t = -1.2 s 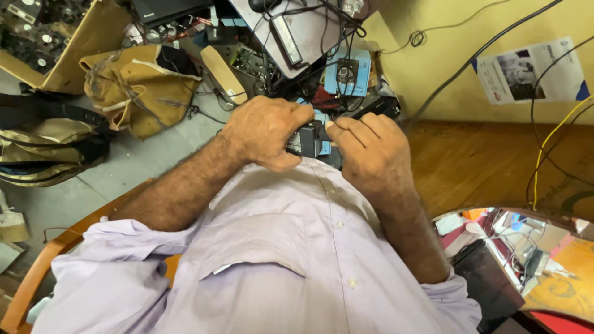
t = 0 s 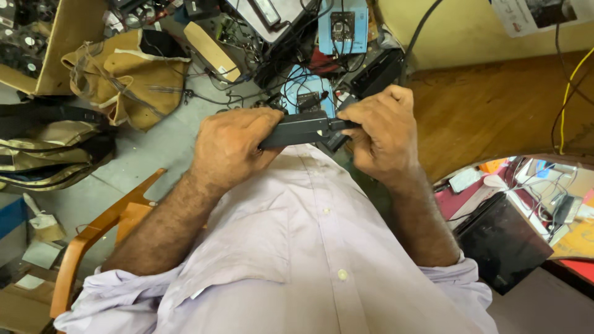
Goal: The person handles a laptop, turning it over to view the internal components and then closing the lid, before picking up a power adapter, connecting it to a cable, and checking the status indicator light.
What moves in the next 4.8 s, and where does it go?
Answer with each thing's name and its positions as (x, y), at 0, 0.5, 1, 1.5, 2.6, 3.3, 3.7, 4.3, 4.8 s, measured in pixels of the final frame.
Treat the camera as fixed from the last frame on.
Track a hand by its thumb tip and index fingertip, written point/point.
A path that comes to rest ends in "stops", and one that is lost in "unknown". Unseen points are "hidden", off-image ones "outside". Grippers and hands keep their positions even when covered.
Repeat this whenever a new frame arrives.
thick black power cord: (413, 39) (411, 39) (394, 39) (396, 37) (414, 39) (406, 29) (406, 34) (406, 35) (394, 29)
left hand: (283, 143)/(279, 116) (279, 137)/(279, 110) (275, 135)/(271, 108) (278, 135)/(273, 110) (265, 127)/(272, 115) (278, 140)/(270, 118) (276, 143)/(277, 118) (280, 149)/(270, 123) (274, 150)/(268, 138)
right hand: (345, 124)/(343, 115) (336, 118)/(340, 112) (335, 118)/(340, 106) (332, 118)/(337, 105) (317, 136)/(331, 107) (312, 135)/(325, 108) (302, 142)/(311, 110) (310, 134)/(318, 109) (314, 135)/(316, 123)

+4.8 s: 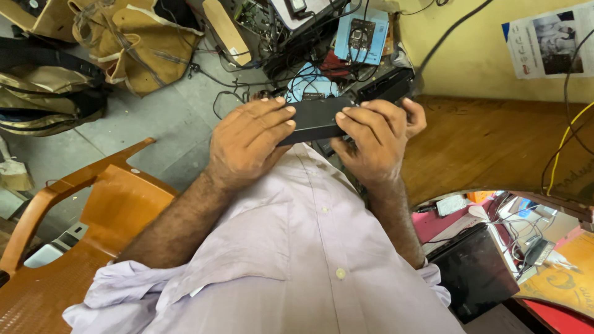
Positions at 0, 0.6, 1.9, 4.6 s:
black power adapter brick: (314, 121) (313, 125) (324, 137) hidden
thick black power cord: (438, 45) (449, 64) (470, 62) hidden
left hand: (293, 138)/(291, 124) (280, 134)/(274, 131) (303, 158)/(295, 125) unknown
right hand: (332, 133)/(339, 121) (331, 135)/(339, 138) (349, 138)/(354, 152) outside

